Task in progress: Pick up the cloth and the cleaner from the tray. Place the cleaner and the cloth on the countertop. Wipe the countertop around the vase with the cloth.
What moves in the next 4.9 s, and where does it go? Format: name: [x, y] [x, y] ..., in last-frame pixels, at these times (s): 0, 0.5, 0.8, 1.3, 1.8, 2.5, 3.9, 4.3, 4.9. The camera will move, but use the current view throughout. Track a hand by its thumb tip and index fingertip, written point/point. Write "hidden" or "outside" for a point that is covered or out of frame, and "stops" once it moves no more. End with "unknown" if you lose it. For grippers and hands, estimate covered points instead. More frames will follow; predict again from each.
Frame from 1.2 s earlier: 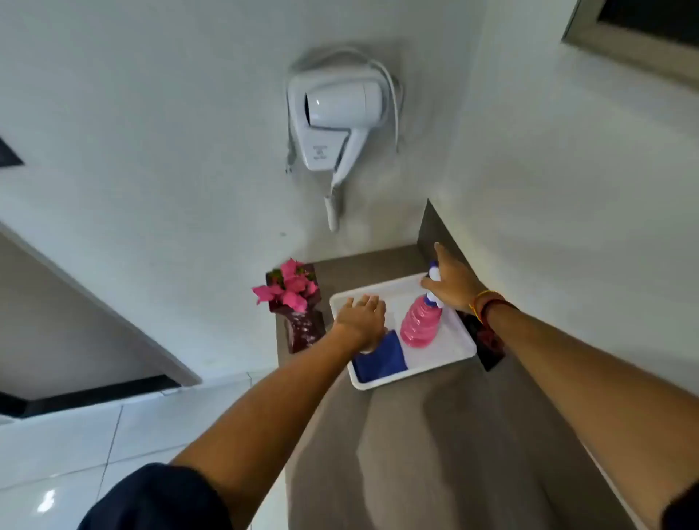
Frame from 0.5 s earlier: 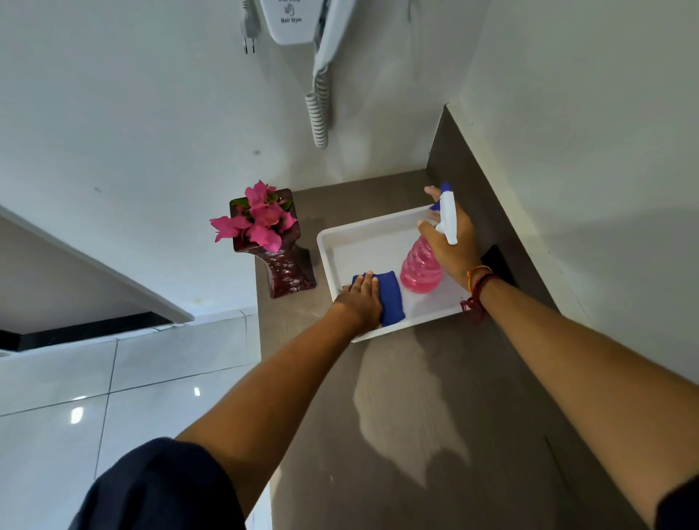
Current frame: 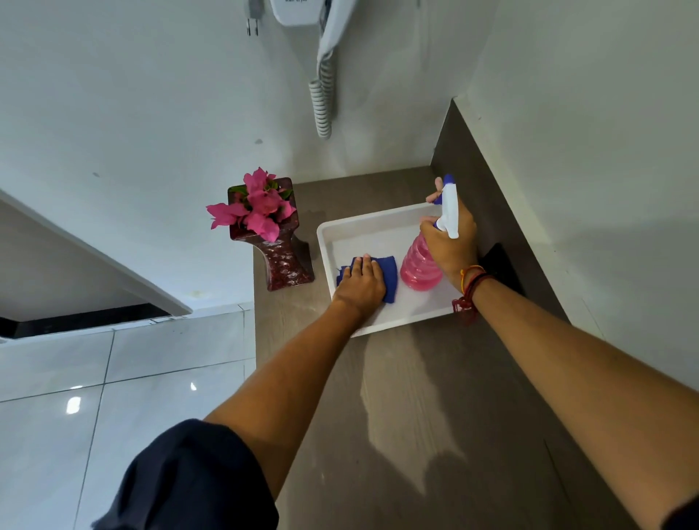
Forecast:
blue cloth: [374, 279] [341, 265] [248, 325] [228, 357] [260, 324] [286, 303] [220, 270] [303, 250] [294, 266]
pink spray bottle: [426, 254] [406, 259] [342, 368] [325, 399] [379, 264] [430, 273] [436, 275] stops
left hand: [373, 289]/[370, 260] [328, 278]/[329, 235] [253, 340]/[247, 310] [230, 376]/[227, 347] [248, 333]/[244, 288] [270, 319]/[269, 276] [247, 279]/[239, 273] [324, 270]/[292, 257] [319, 283]/[287, 276]
right hand: [427, 220]/[436, 200] [387, 191]/[388, 191] [307, 298]/[309, 301] [278, 343]/[279, 354] [364, 206]/[365, 206] [419, 254]/[453, 237] [281, 240]/[279, 178] [286, 243]/[286, 188] [277, 243]/[277, 183]

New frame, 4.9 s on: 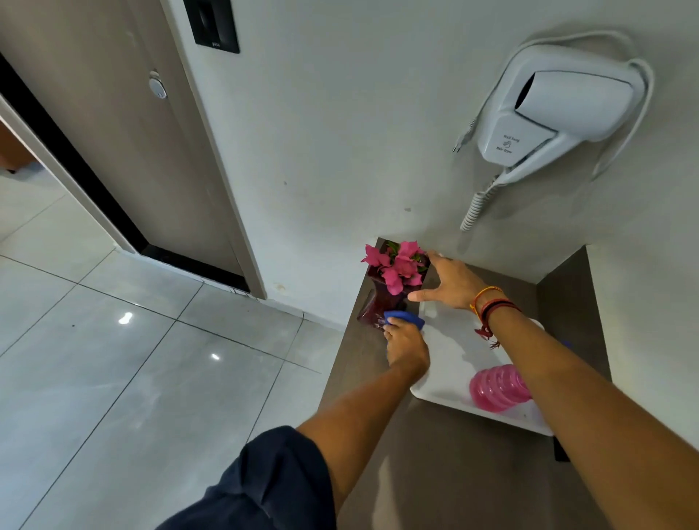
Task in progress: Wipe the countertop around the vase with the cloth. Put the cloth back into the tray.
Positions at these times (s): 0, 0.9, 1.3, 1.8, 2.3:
blue cloth: [403, 319] [348, 338] [365, 346] [440, 319] [446, 355]
left hand: [411, 341]/[387, 322] [374, 340]/[364, 331] [391, 347]/[381, 331] [434, 338]/[433, 312] [449, 381]/[453, 349]
right hand: [408, 300]/[422, 255] [408, 300]/[423, 261] [408, 300]/[422, 258] [460, 299]/[437, 337] [473, 346]/[467, 346]

